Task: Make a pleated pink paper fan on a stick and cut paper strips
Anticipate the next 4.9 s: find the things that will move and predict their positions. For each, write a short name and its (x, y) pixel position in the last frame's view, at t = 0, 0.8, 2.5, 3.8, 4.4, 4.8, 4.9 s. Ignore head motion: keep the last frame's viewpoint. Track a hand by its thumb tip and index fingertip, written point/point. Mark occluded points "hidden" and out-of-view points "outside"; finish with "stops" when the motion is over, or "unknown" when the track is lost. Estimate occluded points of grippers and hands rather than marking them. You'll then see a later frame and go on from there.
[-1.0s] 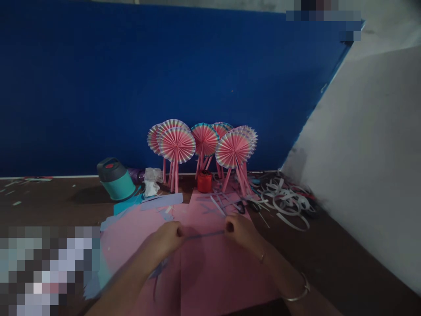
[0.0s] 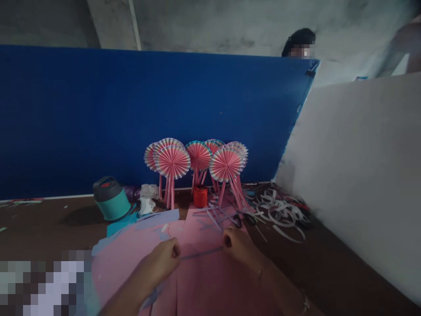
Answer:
thin blue paper strip: (201, 254) (201, 232) (202, 242) (200, 244) (201, 248) hidden hidden
left hand: (170, 260)/(178, 256) (172, 232)/(176, 227) (189, 241)/(192, 246) (195, 245)/(197, 249) (196, 251)/(201, 255) stops
right hand: (230, 246)/(225, 246) (234, 224)/(230, 224) (212, 244)/(206, 235) (208, 250)/(200, 249) (209, 253)/(204, 256) (208, 258)/(204, 257) (208, 259)/(204, 258)

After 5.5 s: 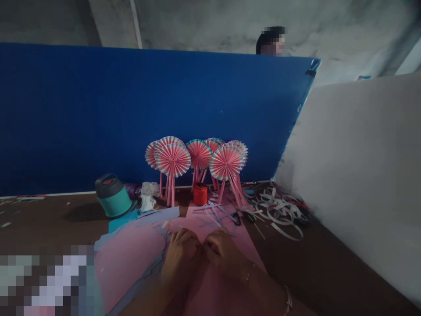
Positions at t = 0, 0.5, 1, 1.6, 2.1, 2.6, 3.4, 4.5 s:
pink paper sheet: (202, 279) (202, 278) (200, 274) (202, 271) (202, 270) (202, 275) (199, 280) (196, 282)
thin blue paper strip: hidden hidden (198, 238) (204, 240) (206, 239) (201, 243) (193, 248) (189, 248)
left hand: (197, 246)/(201, 252) (193, 241)/(197, 247) (187, 238)/(192, 229) (180, 243)/(189, 233) (193, 257)/(207, 244) (198, 271)/(207, 267) (201, 262)/(210, 262) (206, 269)/(211, 271)
right hand: (207, 249)/(204, 253) (205, 245)/(204, 252) (204, 241)/(202, 247) (228, 229)/(225, 230) (228, 227)/(224, 228) (233, 225)/(230, 228) (231, 224)/(228, 225) (223, 228)/(219, 227)

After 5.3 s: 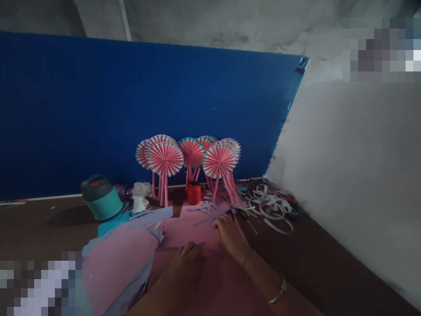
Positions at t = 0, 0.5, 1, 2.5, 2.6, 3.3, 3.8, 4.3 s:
thin blue paper strip: hidden hidden hidden (218, 232) (219, 232) (221, 231) (211, 240) (211, 239)
right hand: (219, 229)/(214, 229) (218, 228)/(214, 230) (219, 221)/(216, 220) (222, 222)/(221, 225) (222, 221)/(220, 224) (222, 219)/(223, 214) (217, 237)/(221, 245) (218, 234)/(220, 243)

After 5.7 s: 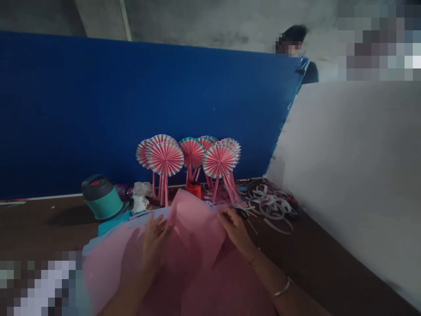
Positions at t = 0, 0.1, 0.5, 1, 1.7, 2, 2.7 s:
pink paper sheet: (195, 230) (201, 228) (201, 229) (192, 224) (176, 221) (174, 219) (171, 220)
thin blue paper strip: (201, 199) (209, 200) (212, 201) (206, 200) (193, 200) (191, 198) (188, 198)
right hand: (219, 215)/(219, 218) (220, 213)/(221, 217) (220, 213)/(220, 215) (220, 221)/(214, 216) (231, 213)/(232, 212) (238, 218)/(237, 212) (234, 215)/(230, 205)

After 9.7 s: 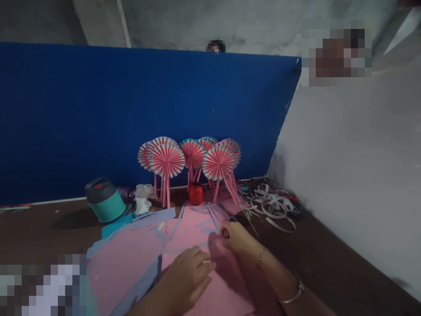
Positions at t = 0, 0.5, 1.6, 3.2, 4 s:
thin blue paper strip: (191, 225) (185, 246) (185, 248) stops
thin blue paper strip: (218, 233) hidden (214, 243) hidden (216, 243)
left hand: (210, 277)/(218, 269) (210, 285)/(214, 275) (206, 281)/(211, 269) (205, 277)/(210, 267) (205, 278)/(210, 265)

